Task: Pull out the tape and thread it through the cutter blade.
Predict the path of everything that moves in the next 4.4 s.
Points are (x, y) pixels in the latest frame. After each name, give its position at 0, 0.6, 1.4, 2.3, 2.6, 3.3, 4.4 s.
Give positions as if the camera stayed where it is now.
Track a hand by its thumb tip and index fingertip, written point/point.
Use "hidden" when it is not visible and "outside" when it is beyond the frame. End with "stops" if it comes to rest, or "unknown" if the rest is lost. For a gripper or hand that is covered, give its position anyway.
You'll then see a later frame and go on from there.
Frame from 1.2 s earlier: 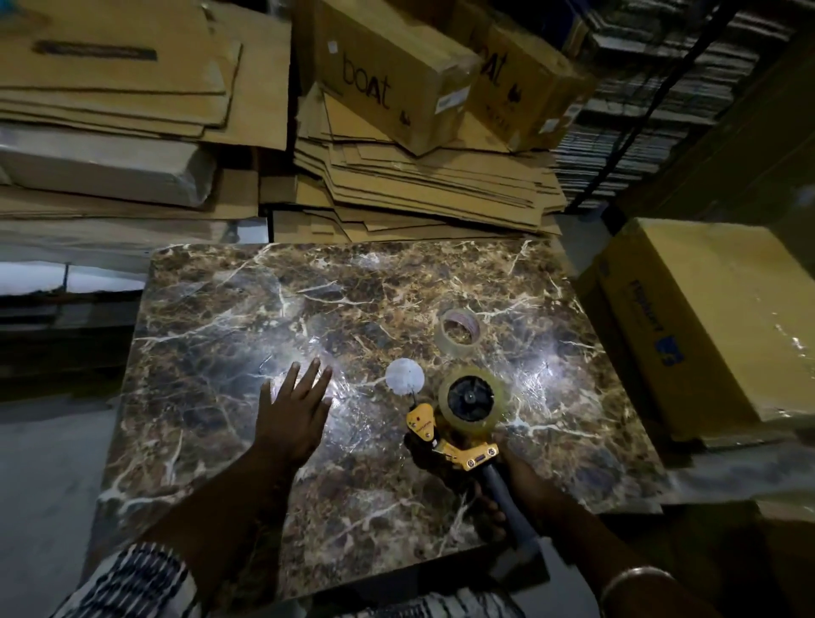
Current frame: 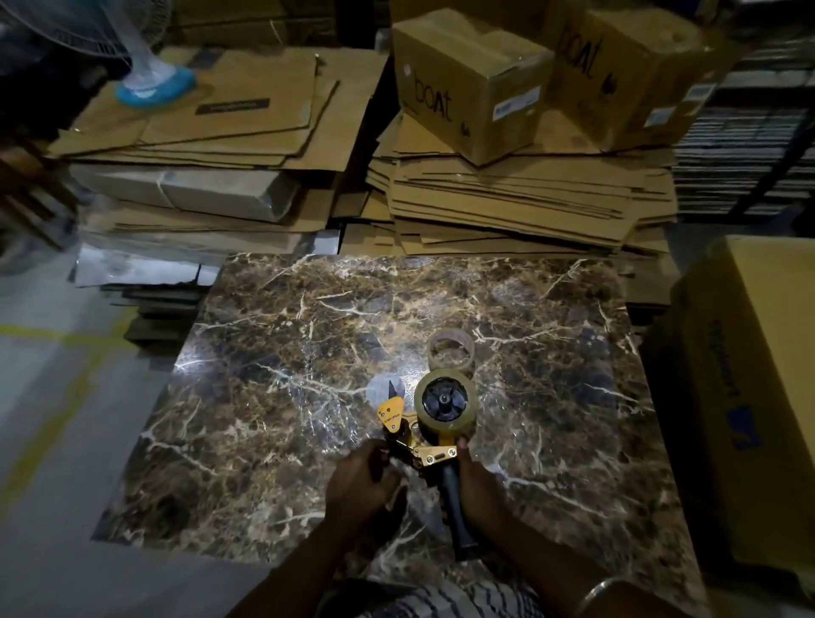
yellow tape dispenser with clear tape roll: (434, 433) (433, 433) (419, 435) (407, 441) (430, 449) stops
left hand: (399, 471)/(391, 449) (396, 458)/(405, 456) (380, 460)/(386, 463) (331, 458)/(341, 451) (317, 410)/(320, 405) (427, 481)/(397, 483) (373, 506)/(397, 493)
right hand: (462, 438)/(450, 488) (430, 440)/(427, 486) (427, 436)/(422, 483) (423, 449)/(417, 496) (451, 460)/(465, 506) (445, 458)/(459, 508) (453, 457)/(459, 510)

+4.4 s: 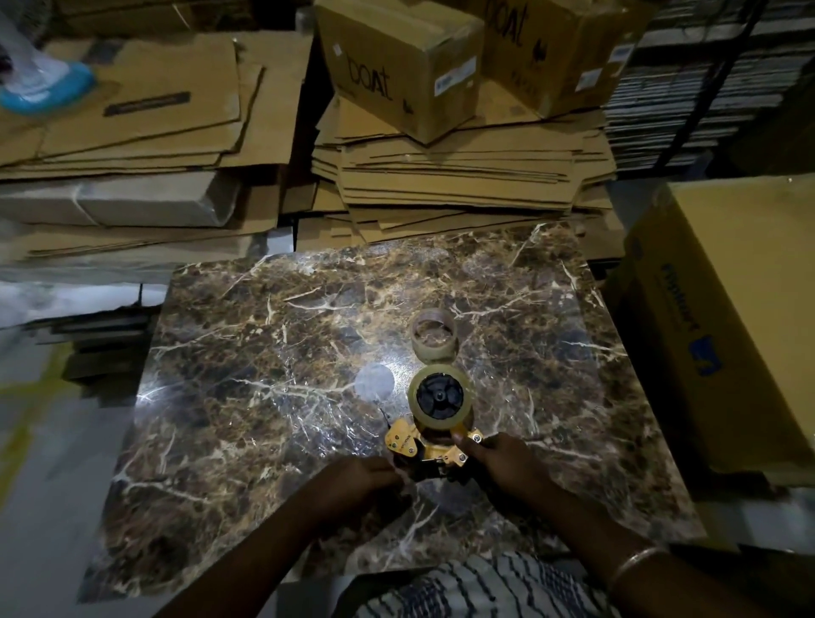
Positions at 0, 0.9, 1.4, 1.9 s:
left hand: (384, 497)/(406, 480) (347, 440)/(348, 438) (382, 425)/(369, 428) (362, 405)/(364, 392)
right hand: (455, 433)/(471, 482) (456, 435)/(474, 480) (460, 435)/(492, 473) (446, 389)/(471, 380)

